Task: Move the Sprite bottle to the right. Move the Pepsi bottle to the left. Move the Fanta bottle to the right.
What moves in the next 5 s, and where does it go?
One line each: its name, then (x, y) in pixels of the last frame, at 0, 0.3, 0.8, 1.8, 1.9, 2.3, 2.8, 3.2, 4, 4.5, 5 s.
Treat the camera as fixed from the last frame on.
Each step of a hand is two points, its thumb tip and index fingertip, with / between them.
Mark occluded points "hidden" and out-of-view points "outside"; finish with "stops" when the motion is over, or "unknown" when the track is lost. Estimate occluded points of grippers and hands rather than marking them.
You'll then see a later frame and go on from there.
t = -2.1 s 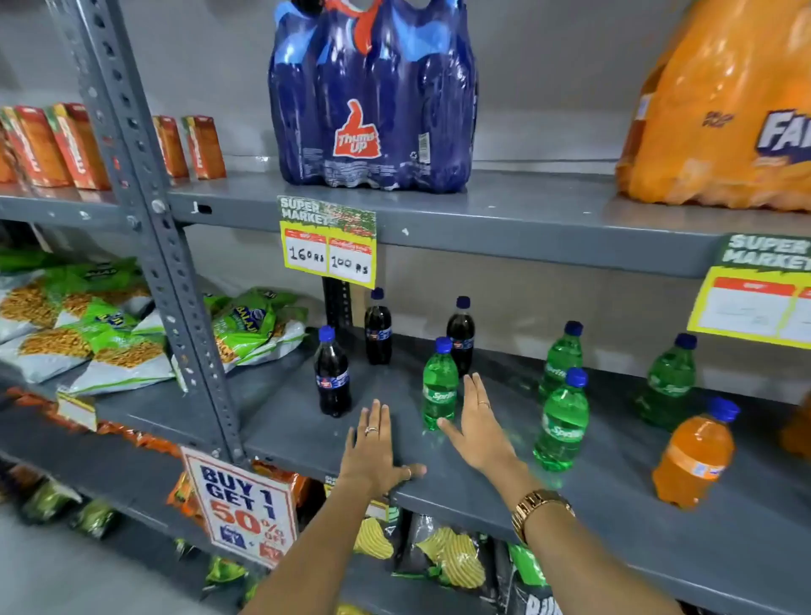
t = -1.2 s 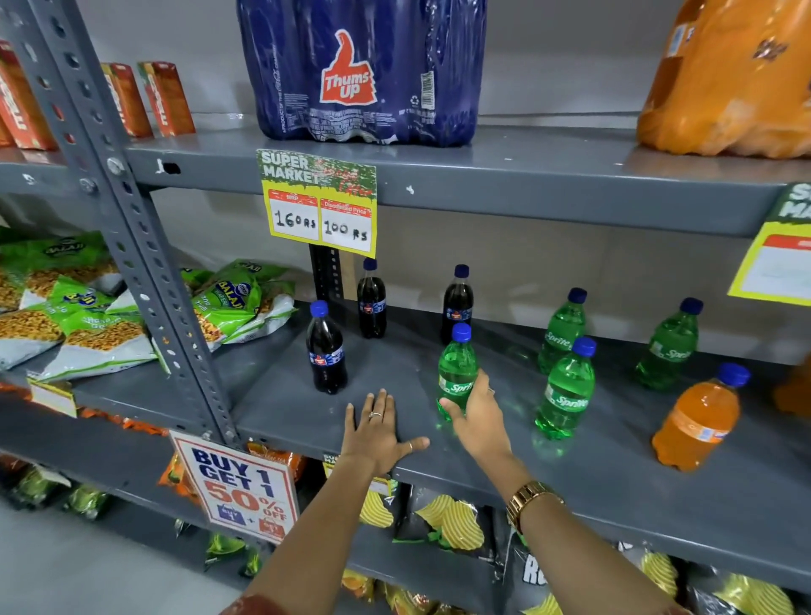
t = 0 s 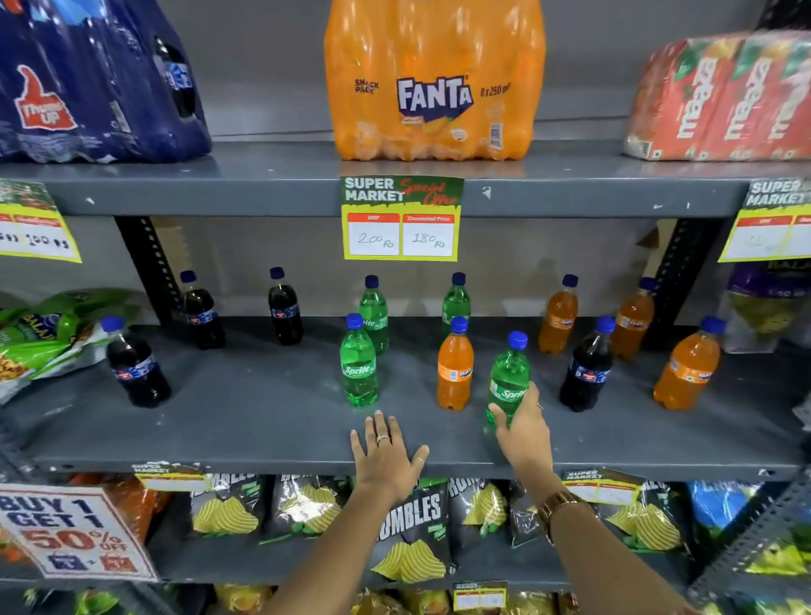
dark Pepsi bottle: (588, 366) (588, 366) (588, 366) (570, 374) (552, 368) (447, 374) (312, 377) (272, 372) (247, 363) stops
left hand: (422, 442)/(387, 412) (429, 438)/(388, 409) (429, 437)/(388, 409) (429, 437)/(389, 409) (429, 438)/(389, 409) (368, 441)/(327, 412) (276, 448)/(230, 411) (259, 454)/(211, 410) (274, 443)/(225, 409) (358, 445)/(320, 415) (392, 449)/(359, 419)
right hand: (494, 405)/(520, 383) (498, 393)/(521, 372) (523, 383)/(544, 372) (538, 389)/(578, 376) (524, 388)/(562, 370) (422, 395)/(465, 369) (286, 405)/(319, 369) (245, 403)/(280, 384) (283, 378)/(291, 379) (440, 352)/(472, 332) (438, 364)/(474, 326)

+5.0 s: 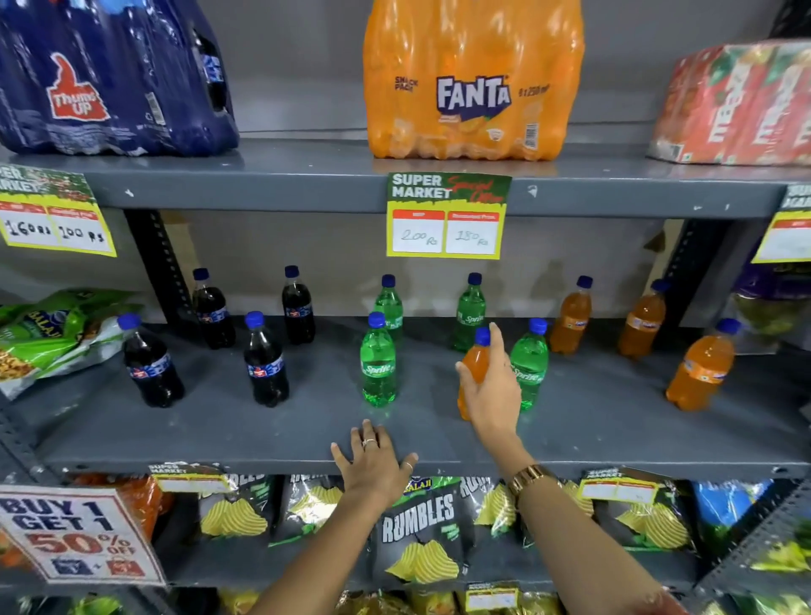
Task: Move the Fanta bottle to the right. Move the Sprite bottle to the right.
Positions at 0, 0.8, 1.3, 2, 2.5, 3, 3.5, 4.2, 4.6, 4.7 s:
green Sprite bottle: (528, 365) (528, 365) (528, 365) (528, 365) (528, 365) (528, 365) (529, 368) (483, 363) stops
orange Fanta bottle: (475, 374) (620, 391) (620, 364) (611, 368) stops
left hand: (415, 448)/(378, 419) (523, 456)/(479, 416) (525, 462)/(487, 415) (526, 465)/(483, 417) (526, 465)/(482, 418) (526, 463)/(482, 419) (473, 456)/(443, 416) (458, 458)/(434, 415) stops
right hand: (461, 363)/(498, 326) (609, 377)/(654, 340) (605, 352)/(652, 319) (594, 397)/(619, 382) (587, 395)/(613, 382) (592, 406)/(618, 400) (515, 408)/(538, 373) (467, 401)/(482, 370) (469, 400)/(492, 362) (468, 400)/(502, 362)

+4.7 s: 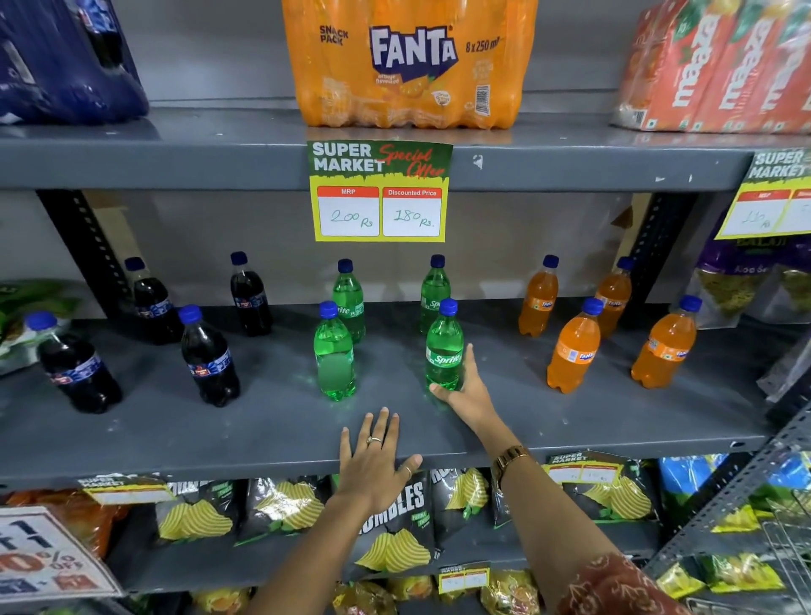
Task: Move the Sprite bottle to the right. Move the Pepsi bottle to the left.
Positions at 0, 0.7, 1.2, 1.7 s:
left hand: (415, 449)/(392, 407) (311, 439)/(276, 406) (226, 449)/(175, 414) (221, 455)/(157, 417)
right hand: (431, 390)/(466, 348) (350, 418)/(347, 412) (245, 419)/(260, 383) (205, 403)/(220, 380)

